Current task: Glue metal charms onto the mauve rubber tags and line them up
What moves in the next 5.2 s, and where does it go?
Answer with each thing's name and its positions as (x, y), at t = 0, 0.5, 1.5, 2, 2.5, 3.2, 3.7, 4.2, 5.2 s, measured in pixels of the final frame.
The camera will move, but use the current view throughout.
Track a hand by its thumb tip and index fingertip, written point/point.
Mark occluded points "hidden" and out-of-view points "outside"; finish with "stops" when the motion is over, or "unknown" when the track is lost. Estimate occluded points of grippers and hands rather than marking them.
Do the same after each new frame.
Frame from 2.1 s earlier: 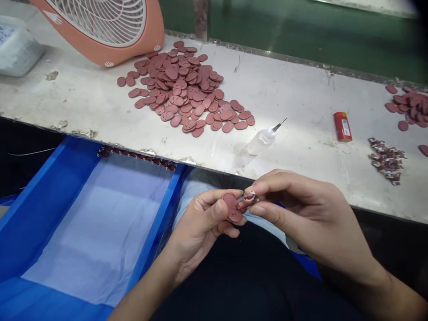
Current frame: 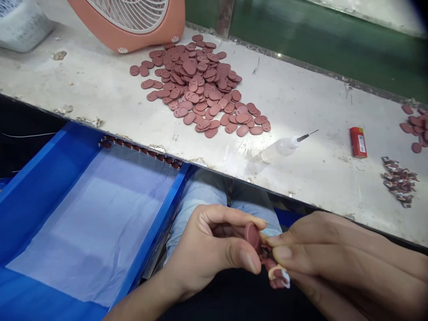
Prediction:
mauve oval rubber tag: (253, 237) (248, 229) (232, 218) (226, 212) (205, 178) (100, 146) (104, 147) hidden hidden
small maroon and white charm: (276, 270) (264, 248) (240, 221) (234, 217) (193, 190) (99, 154) (106, 151) hidden hidden
clear needle-tip glue bottle: (276, 151) (276, 151) (276, 151) (276, 151) (276, 151) (276, 151) (276, 151) (276, 151) (285, 180)
left hand: (264, 257)/(263, 229) (251, 234)/(258, 219) (227, 206)/(244, 218) (213, 197)/(244, 209) (199, 199)/(192, 196) (107, 149)/(105, 153) (114, 148)/(107, 151) (55, 100)/(37, 90) (178, 139)/(170, 140)
right hand: (274, 284)/(264, 259) (275, 248)/(271, 249) (255, 242)/(248, 214) (239, 227)/(230, 212) (206, 199)/(202, 192) (220, 189)/(212, 184) (226, 181)/(219, 176) (272, 172)/(313, 149) (260, 181)/(260, 178)

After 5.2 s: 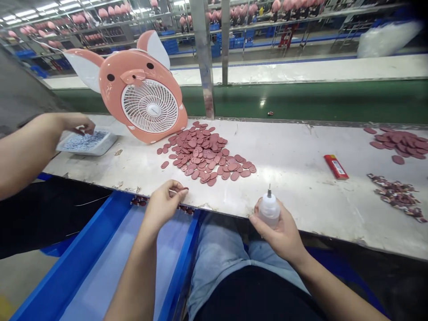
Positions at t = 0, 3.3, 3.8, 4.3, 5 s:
clear needle-tip glue bottle: (269, 212) hidden hidden (321, 236) (266, 180)
mauve oval rubber tag: (179, 189) (234, 242) (236, 244) (232, 241) (214, 222)
left hand: (191, 192)/(185, 193) (230, 249)/(236, 234) (233, 252)/(237, 235) (230, 245)/(233, 233) (214, 221)/(213, 213)

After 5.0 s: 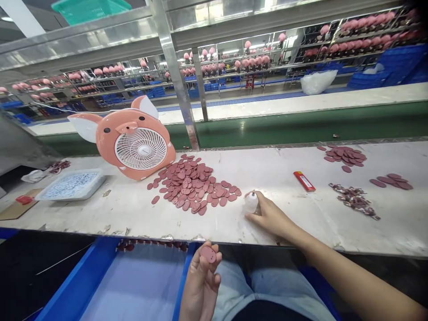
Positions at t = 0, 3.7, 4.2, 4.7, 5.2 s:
mauve oval rubber tag: (208, 255) (223, 280) (240, 284) (242, 282) (240, 280)
small maroon and white charm: hidden hidden (248, 272) (248, 277) (247, 281)
left hand: (207, 253)/(207, 245) (216, 280)/(227, 267) (234, 282)/(247, 284) (235, 278)/(249, 282) (234, 276)/(248, 278)

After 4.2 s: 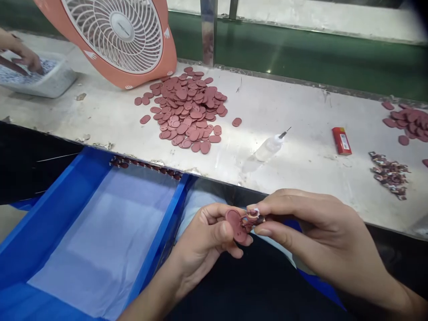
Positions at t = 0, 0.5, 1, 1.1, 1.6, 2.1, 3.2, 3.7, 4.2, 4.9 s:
mauve oval rubber tag: (236, 226) (238, 223) (236, 221) (236, 221) (235, 235) (237, 231) (212, 213) (210, 190) (178, 184) (119, 163)
small maroon and white charm: (252, 218) (250, 222) (247, 225) (246, 228) (253, 259) (252, 255) (217, 217) (213, 200) (171, 192) (119, 169)
left hand: (232, 224)/(242, 225) (234, 221)/(243, 223) (232, 217)/(243, 219) (233, 219)/(243, 223) (237, 250)/(244, 235) (240, 241)/(245, 230) (204, 208)/(223, 212) (183, 197)/(211, 195) (174, 189)/(178, 196) (128, 166)/(125, 170)
right hand: (255, 235)/(252, 223) (254, 231)/(248, 223) (255, 234)/(247, 226) (256, 235)/(246, 225) (261, 269)/(248, 257) (258, 260)/(248, 250) (227, 226)/(214, 211) (220, 205)/(215, 196) (189, 205)/(180, 198) (215, 198)/(207, 196)

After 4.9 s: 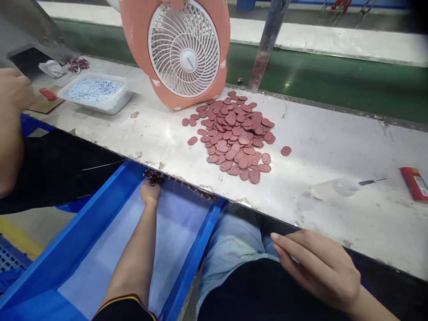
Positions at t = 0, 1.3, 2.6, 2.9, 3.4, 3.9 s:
clear needle-tip glue bottle: (336, 189) (356, 252) outside hidden hidden outside
left hand: (161, 177)/(157, 180) (348, 283)/(299, 261) (334, 293)/(306, 254) (331, 294)/(307, 254) (327, 292)/(301, 253) (325, 292)/(299, 254)
right hand: (280, 241)/(276, 239) (342, 277)/(323, 251) outside unknown

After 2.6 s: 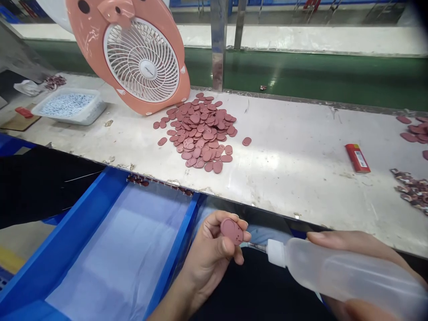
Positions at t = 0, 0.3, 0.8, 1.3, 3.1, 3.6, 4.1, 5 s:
clear needle-tip glue bottle: (348, 275) (339, 269) (339, 269) (334, 267) (268, 160) stops
mauve oval rubber tag: (231, 232) (232, 231) (230, 230) (231, 231) hidden (226, 202) (235, 249) (237, 245)
small maroon and white charm: (262, 87) (262, 87) (262, 87) (262, 87) (339, 94) (351, 63) hidden hidden
right hand: (354, 311)/(320, 237) (341, 297)/(314, 231) (350, 300)/(325, 236) (326, 287)/(310, 233) (329, 86)/(341, 85) (355, 55)/(341, 67) (250, 252)/(235, 243) (255, 258)/(234, 250)

